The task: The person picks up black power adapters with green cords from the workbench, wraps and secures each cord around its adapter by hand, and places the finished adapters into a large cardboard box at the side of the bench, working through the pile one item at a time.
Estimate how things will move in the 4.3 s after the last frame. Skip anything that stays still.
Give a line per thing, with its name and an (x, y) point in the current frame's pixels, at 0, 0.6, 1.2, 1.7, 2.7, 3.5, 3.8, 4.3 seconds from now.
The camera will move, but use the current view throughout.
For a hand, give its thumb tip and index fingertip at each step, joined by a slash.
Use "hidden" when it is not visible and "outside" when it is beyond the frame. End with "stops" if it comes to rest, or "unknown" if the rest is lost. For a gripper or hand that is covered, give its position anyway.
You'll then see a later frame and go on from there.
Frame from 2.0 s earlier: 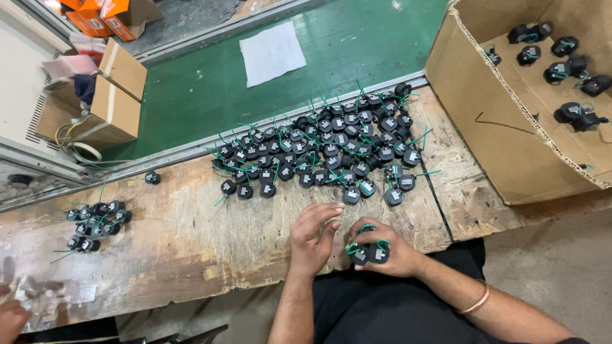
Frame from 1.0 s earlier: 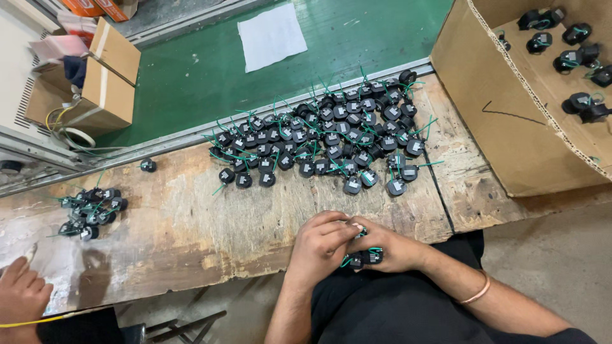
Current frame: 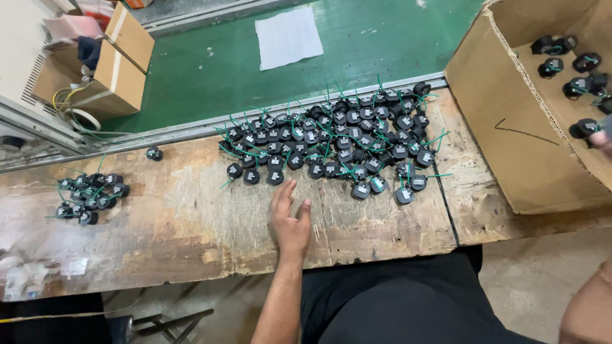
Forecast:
black adapter with green cord: (317, 170) (322, 168) (312, 197) (346, 216) (339, 229) (341, 234) (343, 232) (346, 229)
black adapter with green cord: (331, 169) (331, 169) (331, 169) (331, 169) (331, 169) (331, 169) (296, 193) (328, 230)
left hand: (309, 201)/(294, 182) (336, 178)/(325, 153) (314, 182)/(312, 175) (330, 212)/(328, 206) (317, 210)/(317, 204) (316, 195)/(304, 172) (302, 196)/(288, 175) (326, 222)/(322, 215)

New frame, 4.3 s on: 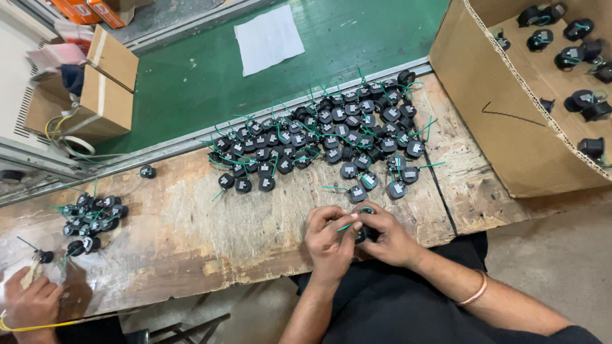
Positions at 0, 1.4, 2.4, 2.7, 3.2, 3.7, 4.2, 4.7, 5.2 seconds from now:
black adapter with green cord: (371, 229) (384, 220) (372, 235) (375, 233) (392, 218) (387, 216) (383, 225) (397, 212) (402, 213)
black adapter with green cord: (359, 234) (374, 205) hidden hidden (369, 222) hidden hidden hidden hidden
black adapter with green cord: (357, 194) (321, 191) (351, 231) (352, 230) (376, 211) (371, 205) (364, 216) (382, 203) (386, 206)
black adapter with green cord: (348, 171) (348, 171) (348, 171) (348, 171) (333, 198) (359, 223) (353, 233) (366, 222) (370, 225)
left hand: (360, 227)/(355, 218) (319, 199)/(313, 193) (357, 220)/(346, 208) (350, 199)/(345, 186) (330, 194)/(331, 189) (348, 205)/(348, 201) (347, 203)/(350, 205) (369, 210)/(359, 203) (372, 178)/(367, 158)
right hand: (356, 242)/(350, 222) (359, 228)/(362, 205) (353, 245)/(350, 221) (353, 246)/(351, 223) (374, 226)/(364, 204) (368, 224)/(362, 200) (366, 232)/(357, 209) (378, 219)/(372, 198) (386, 223)/(375, 204)

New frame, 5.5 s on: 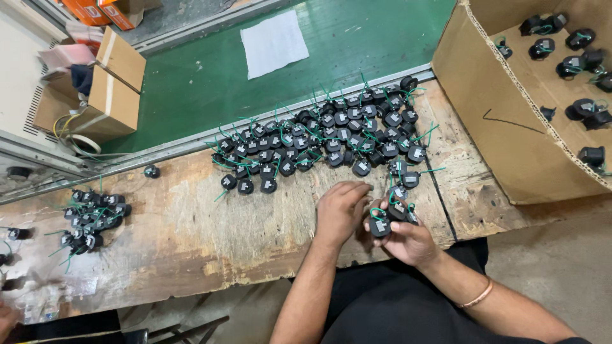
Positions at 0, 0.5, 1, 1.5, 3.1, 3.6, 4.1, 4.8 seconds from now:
black adapter with green cord: (411, 218) (399, 218) (396, 228) (396, 221) (390, 224) hidden hidden hidden
black adapter with green cord: (396, 211) (388, 203) (383, 214) (379, 211) (374, 204) hidden hidden hidden
black adapter with green cord: (380, 226) (370, 221) (360, 216) (358, 216) (355, 210) hidden hidden hidden
black adapter with green cord: (368, 199) (368, 221) (364, 234) (363, 234) (370, 224) hidden hidden hidden
black adapter with green cord: (286, 167) (286, 167) (286, 167) (292, 169) (356, 232) hidden hidden hidden
black adapter with green cord: (268, 185) (268, 185) (268, 185) (268, 185) (268, 185) (260, 162) (292, 201) (367, 218)
left hand: (365, 198)/(366, 185) (365, 210)/(365, 202) (364, 223)/(348, 217) (304, 185)/(302, 175) (352, 218)/(339, 211) (292, 186)/(274, 163) (308, 194)/(299, 189) (363, 221)/(358, 219)
right hand: (396, 226)/(383, 206) (380, 226)/(376, 199) (374, 237)/(373, 210) (375, 232)/(367, 203) (373, 235)/(367, 192) unknown

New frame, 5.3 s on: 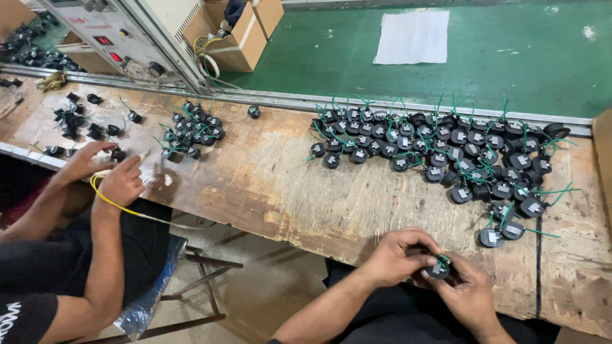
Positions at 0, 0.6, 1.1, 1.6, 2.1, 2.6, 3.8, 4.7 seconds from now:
black adapter with green cord: (439, 268) (439, 267) (427, 271) (446, 273) (444, 269) (446, 274) (451, 271) (480, 291)
black adapter with green cord: hidden hidden (377, 191) (386, 215) (396, 243) (435, 268) (443, 271) (466, 281)
black adapter with green cord: hidden hidden (378, 198) (439, 238) (439, 238) (439, 238) hidden (426, 237)
black adapter with green cord: hidden hidden (379, 183) (426, 203) stops
left hand: (435, 262)/(436, 254) (363, 110)/(335, 90) (399, 192)/(374, 171) (415, 246)/(426, 235) (400, 226)/(395, 208) (430, 267)/(427, 259) (447, 259)/(458, 257) (444, 238)/(437, 227)
right hand: (426, 274)/(434, 256) (422, 270)/(427, 257) (412, 276)/(419, 263) (429, 277)/(432, 257) (426, 279)/(431, 245) (420, 276)/(427, 259) (429, 280)/(436, 253) (440, 288)/(453, 280)

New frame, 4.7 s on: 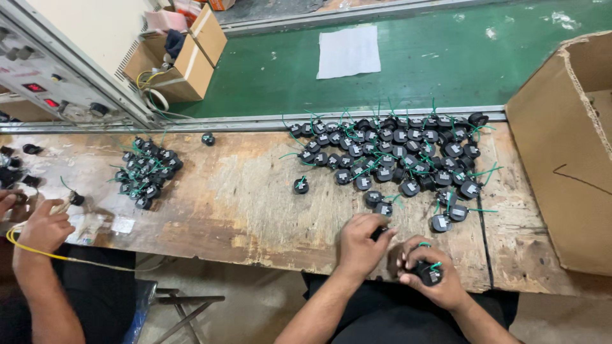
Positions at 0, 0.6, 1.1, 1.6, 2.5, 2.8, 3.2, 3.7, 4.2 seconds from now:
black adapter with green cord: (430, 274) (415, 271) (420, 276) (420, 233) (432, 252) (429, 256) (429, 252) stops
black adapter with green cord: (420, 268) hidden hidden (412, 243) hidden hidden hidden hidden hidden
black adapter with green cord: (379, 232) (400, 266) (396, 271) (407, 253) (419, 238) (414, 244) (421, 227) (421, 228) (414, 230)
black adapter with green cord: (300, 186) (300, 186) (300, 186) (300, 186) (401, 254) (398, 259) (407, 239) hidden hidden
black adapter with green cord: hidden hidden (321, 160) (321, 160) (321, 160) (321, 160) (322, 161) (402, 246) (399, 255)
left hand: (395, 230)/(387, 221) (397, 249)/(404, 246) (394, 262)/(389, 256) (298, 190)/(283, 166) (389, 253)/(390, 247) (401, 246)/(388, 243) (335, 164)/(336, 160) (401, 227)/(406, 220) (395, 238)/(399, 237)
right hand: (399, 278)/(409, 269) (395, 279)/(396, 247) (401, 283)/(397, 257) (428, 245)/(413, 223) (413, 254)/(409, 226) (407, 257)/(403, 232) (427, 237)/(410, 214) (414, 249)/(415, 215) (410, 258)/(410, 219)

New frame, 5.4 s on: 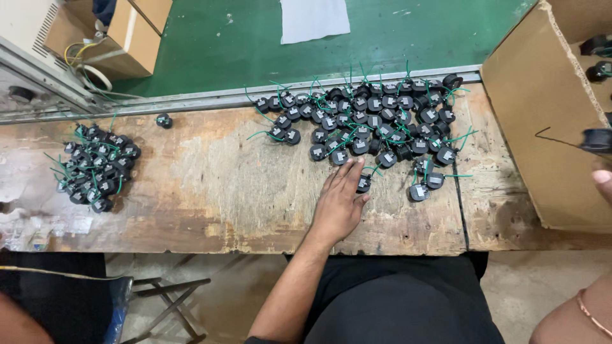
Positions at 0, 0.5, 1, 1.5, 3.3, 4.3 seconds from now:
black adapter with green cord: hidden hidden hidden hidden (360, 190) (396, 247)
left hand: (367, 197)/(360, 159) (395, 228)/(379, 166) (378, 207)/(367, 169) (377, 206)/(371, 174) (361, 189)/(359, 181) (389, 260)/(372, 247)
right hand: (560, 189)/(582, 166) (506, 179)/(521, 186) (544, 221)/(561, 234) outside outside (391, 254)/(388, 236)

